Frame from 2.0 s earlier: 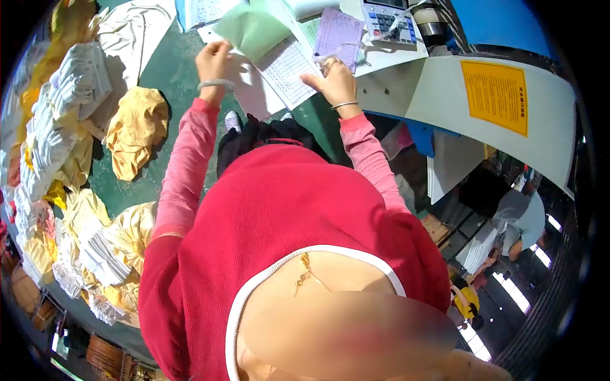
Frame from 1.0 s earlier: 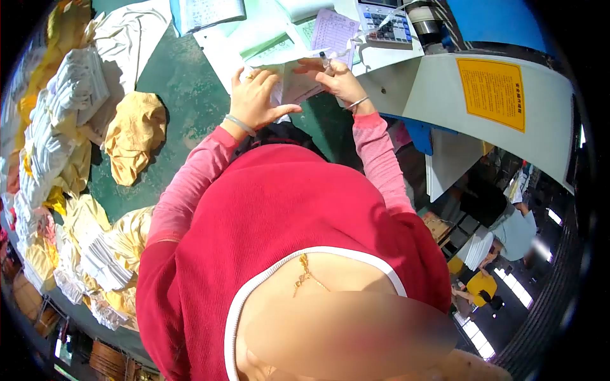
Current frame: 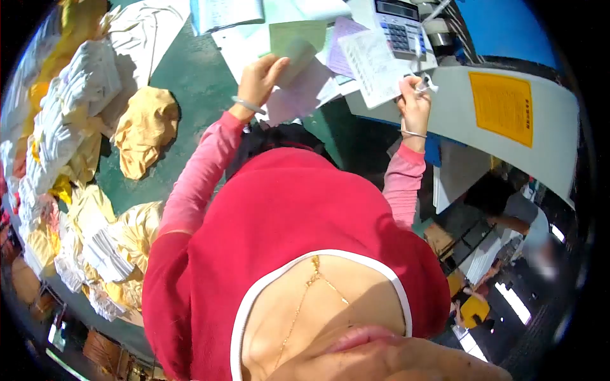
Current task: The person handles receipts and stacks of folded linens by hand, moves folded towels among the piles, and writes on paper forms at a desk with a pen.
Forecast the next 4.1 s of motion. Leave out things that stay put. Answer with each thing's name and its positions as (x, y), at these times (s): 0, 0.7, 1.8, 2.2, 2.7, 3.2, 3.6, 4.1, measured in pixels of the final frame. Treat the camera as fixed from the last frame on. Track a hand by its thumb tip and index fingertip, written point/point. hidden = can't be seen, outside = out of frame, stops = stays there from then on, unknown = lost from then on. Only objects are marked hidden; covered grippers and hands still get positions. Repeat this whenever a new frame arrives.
white pen on a ribbon tether: (419, 86) (363, 74) (323, 49) (323, 52) (327, 58) (323, 61) (325, 62) (324, 67)
receipt pad with green pages: (297, 62) (298, 63) (287, 58) stops
white receipt slip: (372, 67) outside stops
left hand: (286, 64)/(283, 66) (301, 90)/(299, 71) (290, 86)/(287, 66) (291, 86)/(283, 71) (291, 86)/(281, 76) stops
right hand: (402, 82)/(403, 83) (347, 74)/(350, 79) (303, 47)/(306, 47) (297, 52)/(303, 51) (300, 59)/(311, 63) (297, 65)/(306, 65) (299, 63)/(308, 64) (300, 69)/(312, 71)

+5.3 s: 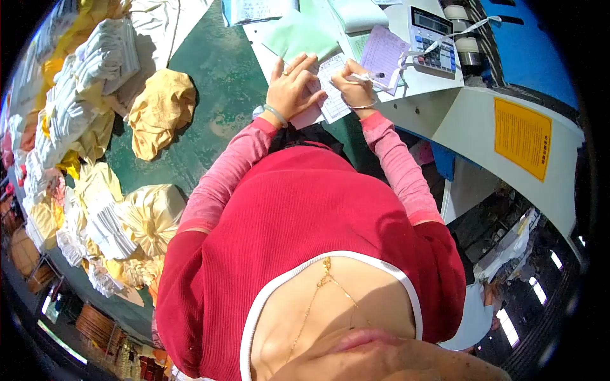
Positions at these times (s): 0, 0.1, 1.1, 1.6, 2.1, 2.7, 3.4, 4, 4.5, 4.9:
white pen on a ribbon tether: (362, 77) (361, 77) (362, 79) (365, 78) (365, 80) (367, 80) (367, 80) (381, 76) (379, 101) (375, 110)
left hand: (322, 91)/(313, 79) (323, 91)/(313, 79) (323, 91)/(314, 79) (322, 92)/(313, 80) (322, 92)/(313, 80) (323, 92)/(313, 79) (323, 92)/(314, 80) (325, 95)/(318, 83) (332, 114)/(329, 100) (332, 115)/(332, 99)
right hand: (333, 75)/(343, 78) (334, 74)/(344, 77) (335, 79)/(345, 80) (338, 76)/(350, 81) (339, 76)/(351, 80) (339, 75)/(351, 81) (340, 75)/(351, 81) (356, 65)/(360, 67) (350, 90)/(359, 98) (350, 104)/(361, 106)

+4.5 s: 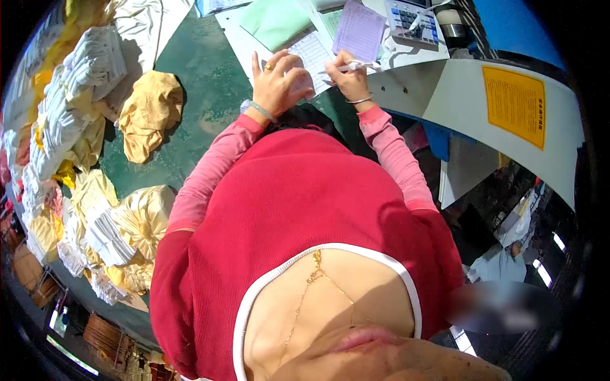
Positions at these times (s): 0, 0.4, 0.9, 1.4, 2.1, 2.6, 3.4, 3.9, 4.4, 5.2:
white pen on a ribbon tether: (353, 67) (349, 76) (349, 78) (350, 79) (359, 29) (359, 26) (359, 26) (359, 26) (359, 26) hidden
white and pink receipt slip: (312, 60) (312, 60) (312, 60) (312, 60) (309, 63) (314, 62) (312, 57) (307, 50) (312, 50) (332, 32)
left hand: (309, 90)/(304, 75) (309, 91)/(306, 74) (308, 90)/(304, 75) (309, 92)/(306, 73) (300, 89)/(299, 82) (293, 75)/(291, 71) (291, 71)/(296, 61) (271, 52)/(280, 39) (269, 48)/(272, 38) (269, 49)/(272, 39)
right hand: (324, 63)/(335, 71) (327, 78)/(339, 79) (328, 78)/(340, 78) (328, 79)/(340, 79) (350, 47)/(362, 52) (352, 53)/(356, 56) (328, 70)/(325, 61) (326, 66)/(321, 54) (329, 46)/(333, 45) (359, 25)/(362, 27)

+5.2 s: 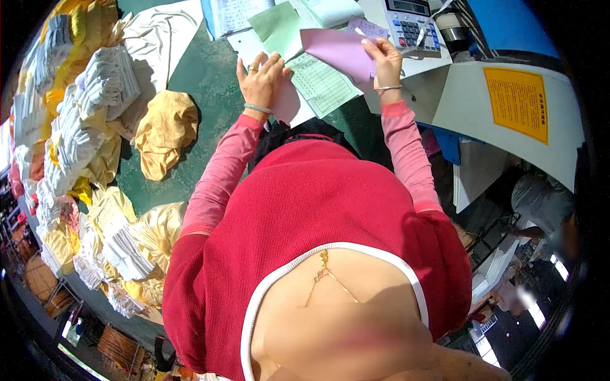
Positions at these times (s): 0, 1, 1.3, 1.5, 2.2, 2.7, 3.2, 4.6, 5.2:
white pen on a ribbon tether: hidden (365, 52) (373, 52) (392, 52) (381, 66) (400, 71) (378, 80) (306, 56) (303, 54)
receipt pad with green pages: (305, 59) (302, 56) (307, 63) (318, 68) (308, 61) (306, 64) (307, 60) (295, 62) (295, 62)
white and pink receipt slip: (340, 52) outside outside outside outside outside hidden hidden hidden
white receipt slip: hidden hidden (334, 90) (334, 90) (328, 90) (352, 71) (338, 89) outside outside
left hand: (282, 70)/(284, 60) (310, 96)/(306, 87) (258, 52)/(255, 51) (310, 99)/(316, 93) (300, 91)/(295, 76) (300, 95)/(300, 94) (278, 64)/(280, 65) (228, 26)/(213, 31) (224, 19)/(214, 21)
right hand: (364, 42)/(367, 44) (364, 32)/(374, 39) (368, 58)/(373, 64) (384, 55)/(377, 63) (365, 75)/(370, 73) (380, 76)/(385, 76) (360, 89)/(364, 88) (301, 62)/(303, 47) (300, 62)/(300, 45)

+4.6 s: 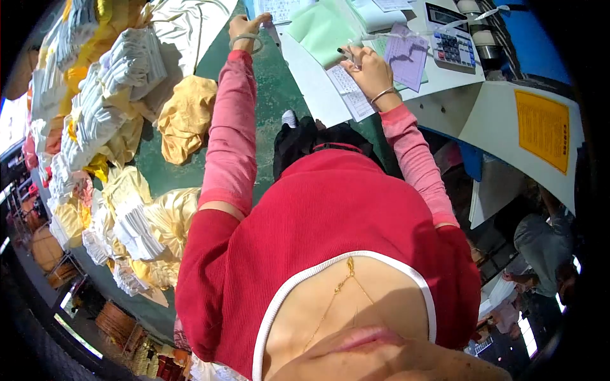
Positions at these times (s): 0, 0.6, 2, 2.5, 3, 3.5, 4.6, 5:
white pen on a ribbon tether: (350, 58) (346, 55) (381, 67) (380, 69) (385, 74) stops
left hand: (269, 17)/(252, 21) (265, 10)/(254, 11) (337, 83)/(335, 73) stops
right hand: (344, 63)/(347, 48) (342, 63)/(343, 46) (354, 69)/(366, 73) (354, 69)/(365, 72) (356, 75)/(370, 78) stops

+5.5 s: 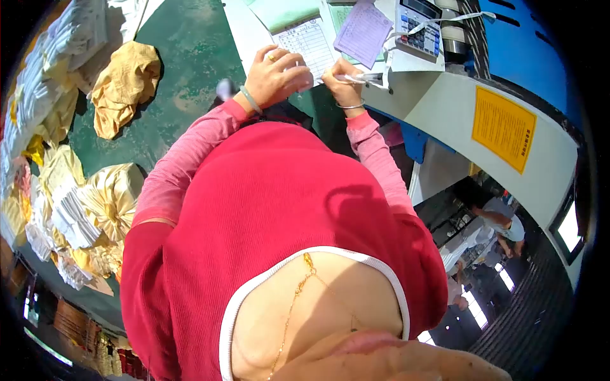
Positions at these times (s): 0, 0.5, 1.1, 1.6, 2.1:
white pen on a ribbon tether: (356, 78) (352, 81) (352, 82) (387, 49) (383, 43)
left hand: (300, 81)/(308, 71) (304, 84)/(308, 75) (304, 84)/(308, 71) (293, 78)/(295, 72) (292, 55)/(292, 52)
right hand: (323, 72)/(335, 77) (322, 74)/(334, 78) (322, 75)/(333, 78) (370, 45)/(378, 54) (325, 75)/(324, 50)

